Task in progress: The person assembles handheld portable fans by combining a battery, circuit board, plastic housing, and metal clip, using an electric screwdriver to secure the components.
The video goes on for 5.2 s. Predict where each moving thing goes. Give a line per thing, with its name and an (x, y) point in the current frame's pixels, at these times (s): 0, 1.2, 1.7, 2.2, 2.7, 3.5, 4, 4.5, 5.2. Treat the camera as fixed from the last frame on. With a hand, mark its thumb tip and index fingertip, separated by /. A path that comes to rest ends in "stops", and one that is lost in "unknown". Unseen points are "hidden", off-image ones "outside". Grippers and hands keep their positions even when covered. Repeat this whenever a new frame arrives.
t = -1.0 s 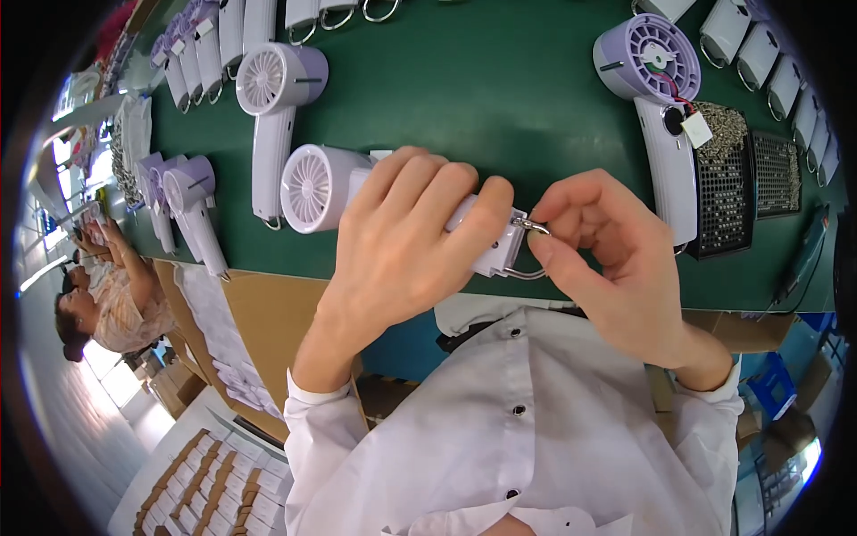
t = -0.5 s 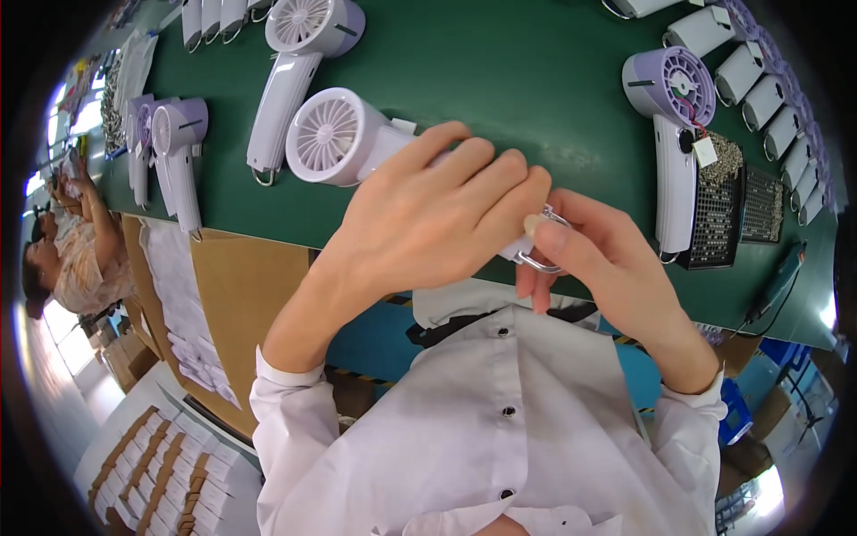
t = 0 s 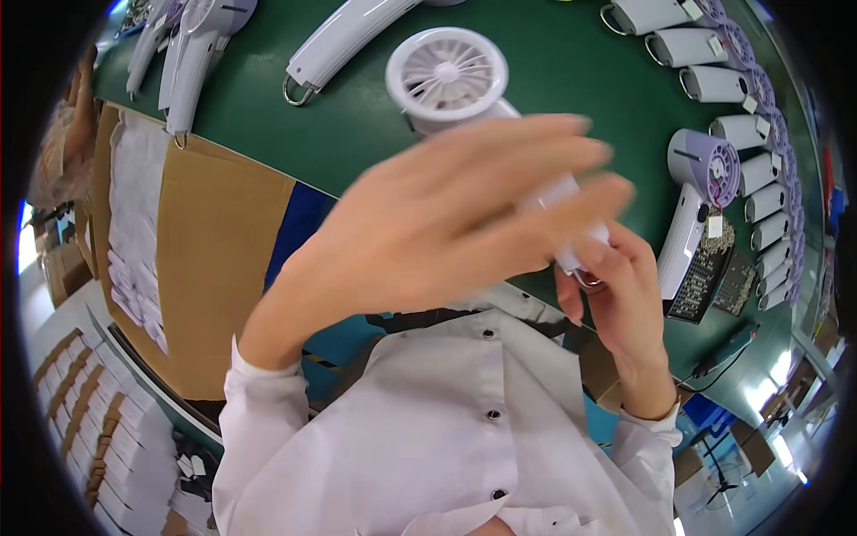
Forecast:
lavender handheld fan with metal clip: (502, 147) (556, 123) (544, 155) (466, 229) (453, 243) (453, 241) (451, 227) (436, 192) (459, 103)
left hand: (521, 212)/(568, 169) (506, 35)/(519, 60) (474, 72)/(489, 81) (500, 108)/(455, 145) (454, 164)/(434, 165) (461, 166)/(443, 170) (446, 143)/(431, 165) (560, 101)/(474, 38) (510, 111)/(500, 111)
right hand: (578, 237)/(550, 241) (636, 238)/(593, 244) (600, 268)/(586, 257) (524, 328)/(544, 303) (525, 337)/(529, 306) (530, 335)/(540, 298) (527, 324)/(539, 284) (520, 293)/(534, 247) (507, 249)/(535, 201)

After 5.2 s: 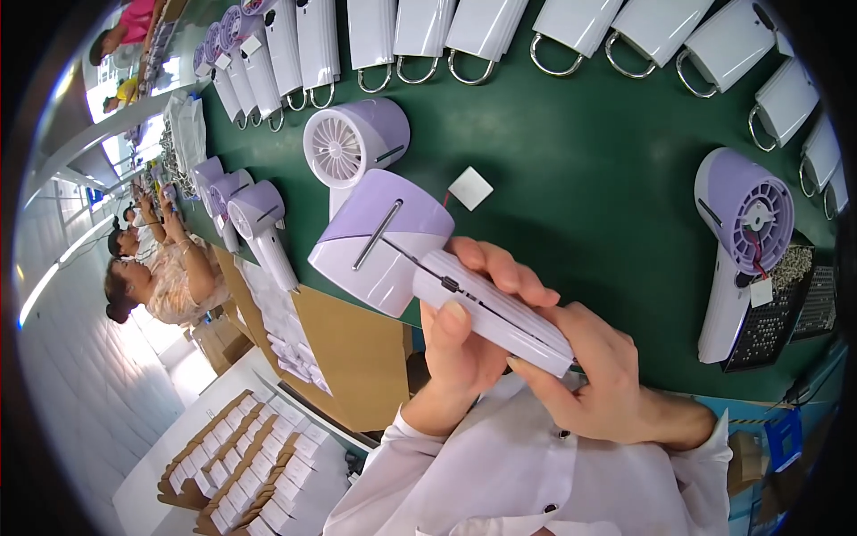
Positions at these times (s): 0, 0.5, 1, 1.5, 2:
lavender handheld fan with metal clip: (435, 276) (444, 257) (444, 268) (422, 310) (427, 274)
left hand: (442, 315)/(474, 261) (456, 299)/(477, 243) (411, 319)/(462, 217) (400, 359)/(428, 281) (367, 329)/(488, 255)
right hand: (515, 361)/(535, 318) (523, 350)/(540, 307) (521, 356)/(537, 317) (517, 357)/(533, 318) (521, 339)/(543, 294)

